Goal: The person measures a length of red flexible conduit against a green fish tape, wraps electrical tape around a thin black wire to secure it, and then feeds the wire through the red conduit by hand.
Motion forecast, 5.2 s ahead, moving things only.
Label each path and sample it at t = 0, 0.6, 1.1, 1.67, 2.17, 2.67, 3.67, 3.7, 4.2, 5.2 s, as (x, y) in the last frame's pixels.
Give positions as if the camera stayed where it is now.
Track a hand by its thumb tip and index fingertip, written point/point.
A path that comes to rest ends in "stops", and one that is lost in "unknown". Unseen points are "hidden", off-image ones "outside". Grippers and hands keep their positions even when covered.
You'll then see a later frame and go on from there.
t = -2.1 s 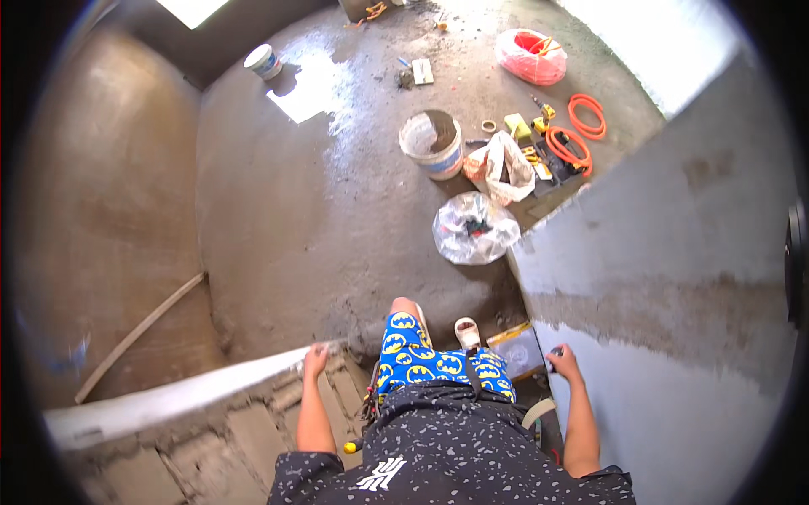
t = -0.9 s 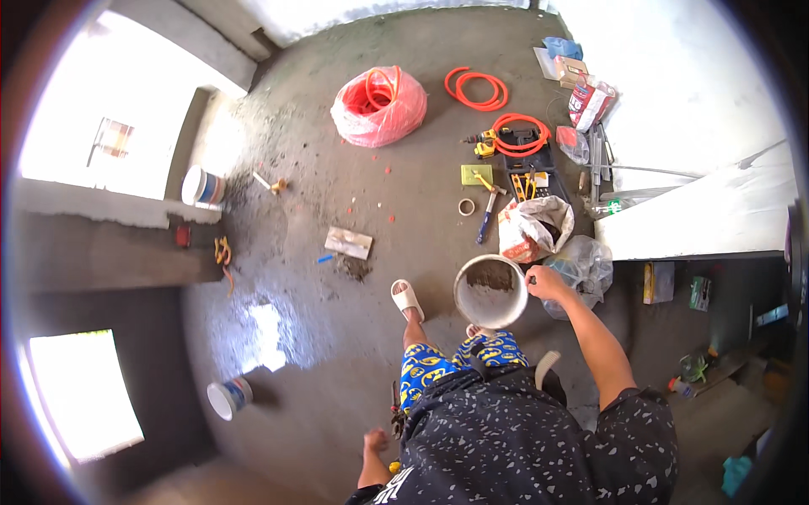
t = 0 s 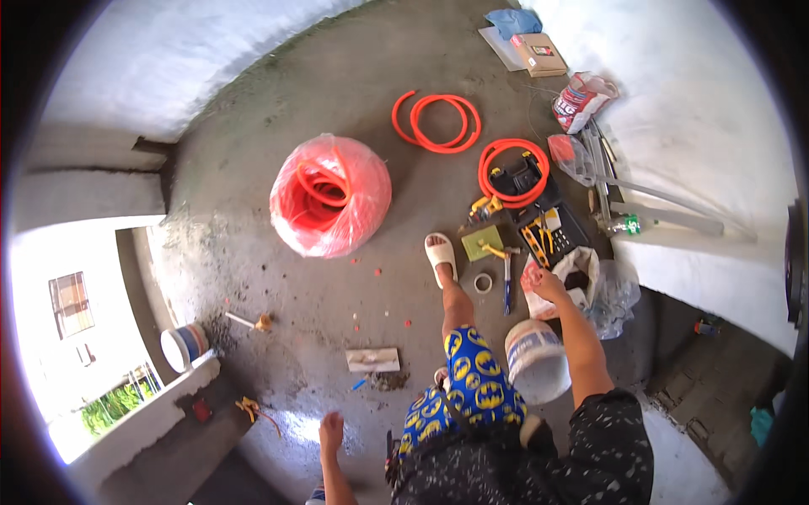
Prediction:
length of red flexible conduit: (513, 172) (522, 171) (528, 121) (344, 204) (293, 310) (284, 328) (273, 341) (272, 341) (342, 389) (297, 363)
black tape measure with green blade: hidden hidden hidden hidden hidden hidden (433, 322) (418, 328) (319, 403) (321, 435)
left hand: (342, 417)/(339, 413) (343, 364)/(344, 369) (340, 311)/(340, 312) (226, 173)/(258, 154) (139, 282)/(148, 289) (177, 314)/(186, 329) (183, 327)/(188, 323) (204, 330)/(212, 324) (306, 384)/(318, 364) (203, 363)/(215, 333)
right hand: (535, 286)/(540, 273) (531, 214)/(531, 201) (556, 135)/(565, 136) (454, 288)/(461, 268) (462, 344)/(466, 310) (325, 391)/(323, 372) (424, 311)/(429, 295) (409, 321)/(415, 299) (322, 411)/(276, 370) (293, 438)/(301, 425)

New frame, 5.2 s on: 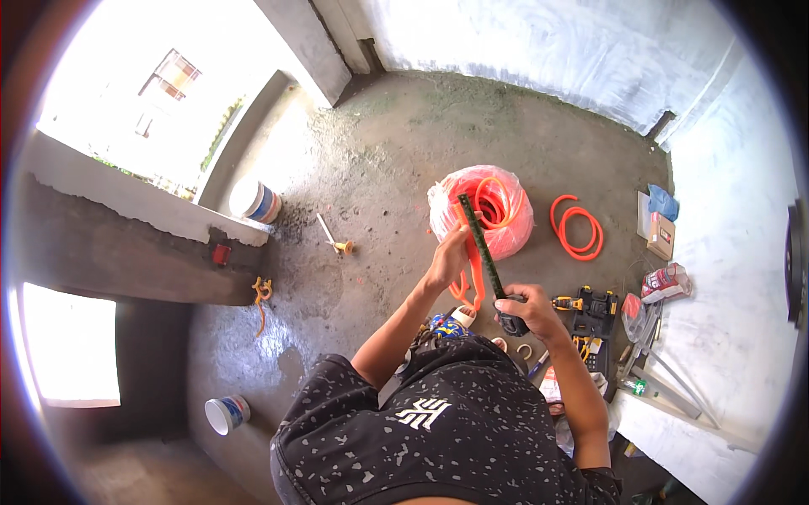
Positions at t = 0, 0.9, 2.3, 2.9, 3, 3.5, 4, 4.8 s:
length of red flexible conduit: (474, 278) (417, 233) (457, 236) (453, 254) (471, 246) (541, 269) (531, 318) (531, 288)
black tape measure with green blade: (509, 316) (549, 334) (523, 305) (584, 352) (588, 352) (577, 314) (582, 313) (618, 364)
left hand: (460, 219)/(480, 214) (278, 139)/(274, 132) (379, 172)/(397, 182) (296, 164)/(311, 167) (309, 170)/(338, 167) (510, 332)/(524, 334) (561, 301)/(558, 303) (456, 234)/(464, 233)
right hand: (501, 303)/(496, 303) (526, 322)/(518, 321) (498, 288)/(493, 290) (560, 335)/(556, 328) (563, 333)/(559, 326) (569, 310)/(568, 311) (564, 306)/(566, 308) (594, 357)/(589, 348)

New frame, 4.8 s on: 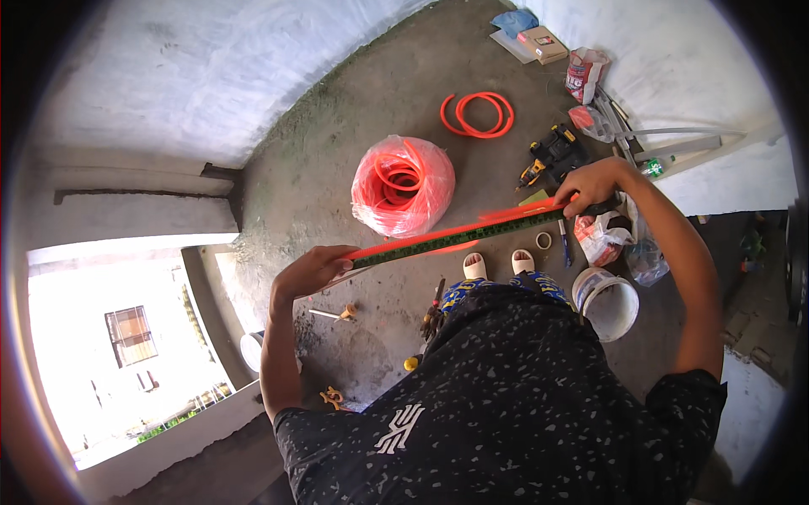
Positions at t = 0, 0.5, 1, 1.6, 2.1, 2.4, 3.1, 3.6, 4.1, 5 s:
length of red flexible conduit: (449, 232) (452, 231) (488, 229) (473, 227) (454, 258) (490, 222) (471, 262) (503, 229) (503, 247) (498, 242)
black tape measure with green blade: (592, 205) (592, 201) (546, 195) (565, 213) (563, 212) (586, 231) (566, 208) (583, 227) (577, 220) (584, 224)
left hand: (351, 264)/(359, 253) (381, 269)/(391, 246) (522, 206)/(525, 191) (422, 253)/(428, 238) (511, 221)/(517, 208) (445, 238)/(452, 226) (523, 226)/(524, 218) (464, 243)/(471, 234) (532, 227)/(536, 213) (504, 234)/(506, 224)
right hand: (566, 219)/(559, 213) (567, 198)/(561, 192) (528, 202)/(532, 192) (537, 215)/(537, 215) (527, 214)/(528, 210) (547, 238)/(540, 232) (535, 213)/(533, 206) (543, 233)/(541, 233) (544, 223)/(545, 217) (563, 226)/(562, 224)

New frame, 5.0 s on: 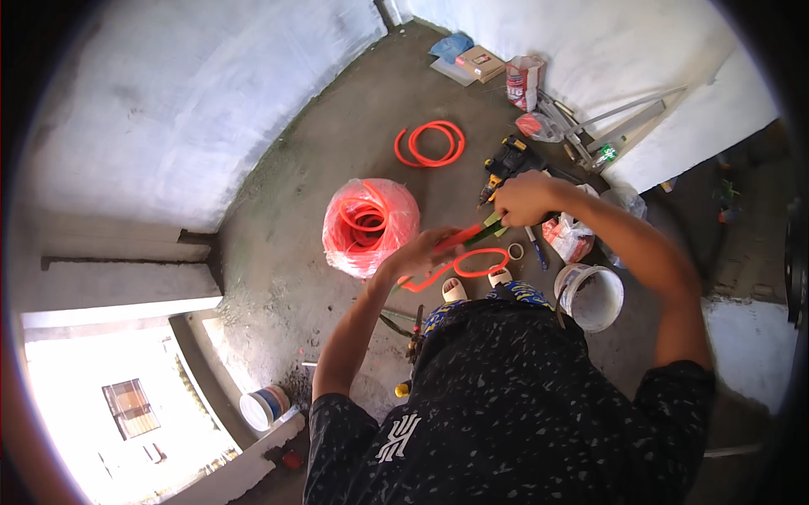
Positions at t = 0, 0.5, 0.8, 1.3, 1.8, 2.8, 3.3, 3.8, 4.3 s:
length of red flexible conduit: (455, 252) (399, 280) (391, 280) (406, 298) (445, 282) (443, 269) (448, 253) (484, 249) (629, 329)
black tape measure with green blade: (531, 215) (567, 234) (611, 254) (649, 287) (622, 300) (515, 259) (506, 242) stops
left hand: (458, 244)/(460, 236) (377, 210)/(379, 216) (345, 214)/(349, 222) (346, 265)/(348, 264) (414, 309)/(413, 308) (444, 310)/(440, 313) (461, 296)/(459, 294) (419, 169)/(430, 164) (300, 2)/(330, 9)
right hand: (511, 222)/(512, 221) (566, 240)/(568, 233) (616, 259)/(617, 256) (647, 286)/(646, 283) (615, 293)/(618, 294) (501, 255)/(506, 255) (504, 254)/(508, 252) (485, 317)/(487, 312) (634, 386)/(633, 392)

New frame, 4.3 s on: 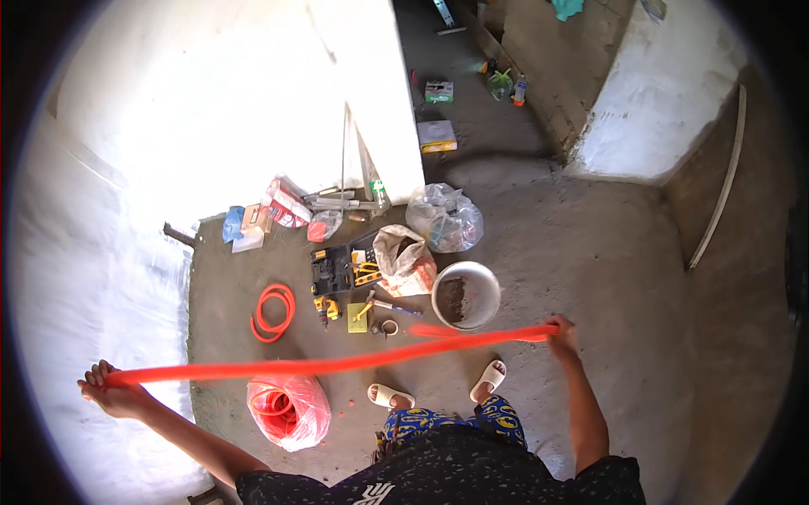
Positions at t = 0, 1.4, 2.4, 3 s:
length of red flexible conduit: (354, 362) (548, 93) (429, 103) (439, 116)
left hand: (85, 385)/(90, 382) (492, 59)/(483, 55) (442, 73)/(437, 76) (434, 89)/(429, 94)
right hand: (540, 324)/(547, 327) (588, 93)/(594, 98) (478, 66)/(481, 67) (469, 63)/(470, 65)

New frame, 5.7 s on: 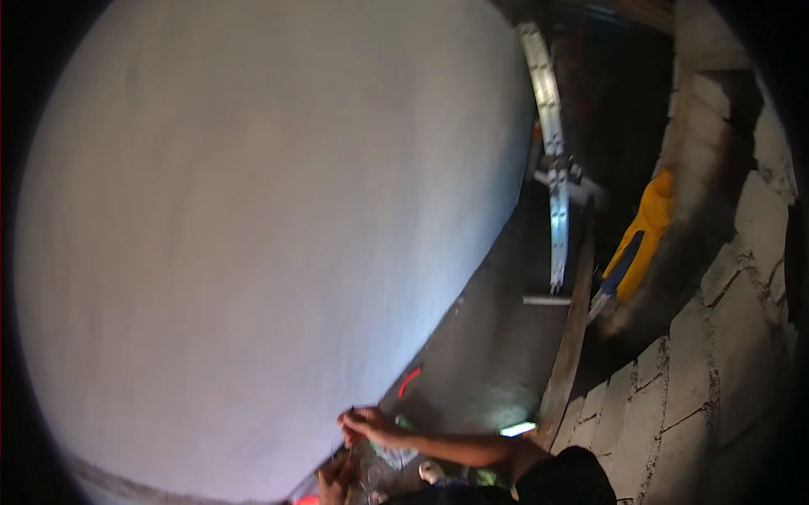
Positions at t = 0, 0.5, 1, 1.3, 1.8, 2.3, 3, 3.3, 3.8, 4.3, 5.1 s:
thin black wire: (346, 444) (370, 419) (349, 429) (328, 435) (259, 495) outside (288, 469) (293, 465) (315, 464) (310, 457) (336, 444)
roll of black electrical tape: hidden hidden hidden hidden outside outside (290, 476) (301, 465) (309, 468) (309, 459) (305, 437)
left hand: (350, 461)/(359, 462) (339, 425)/(353, 415) (312, 414)/(324, 408) (312, 424)/(313, 416) (246, 495)/(246, 487) outside (300, 483)/(279, 468) (298, 476)/(286, 466) (304, 477)/(299, 471) (303, 471)/(299, 465) (314, 459)/(311, 461)
right hand: (345, 415)/(337, 422) (352, 426)/(357, 442) (355, 428)/(360, 439) (340, 447)/(341, 448) outside outside (313, 487)/(300, 475) (320, 479)/(311, 467) (314, 477)/(310, 464) (317, 469)/(312, 457) (314, 443)/(314, 443)

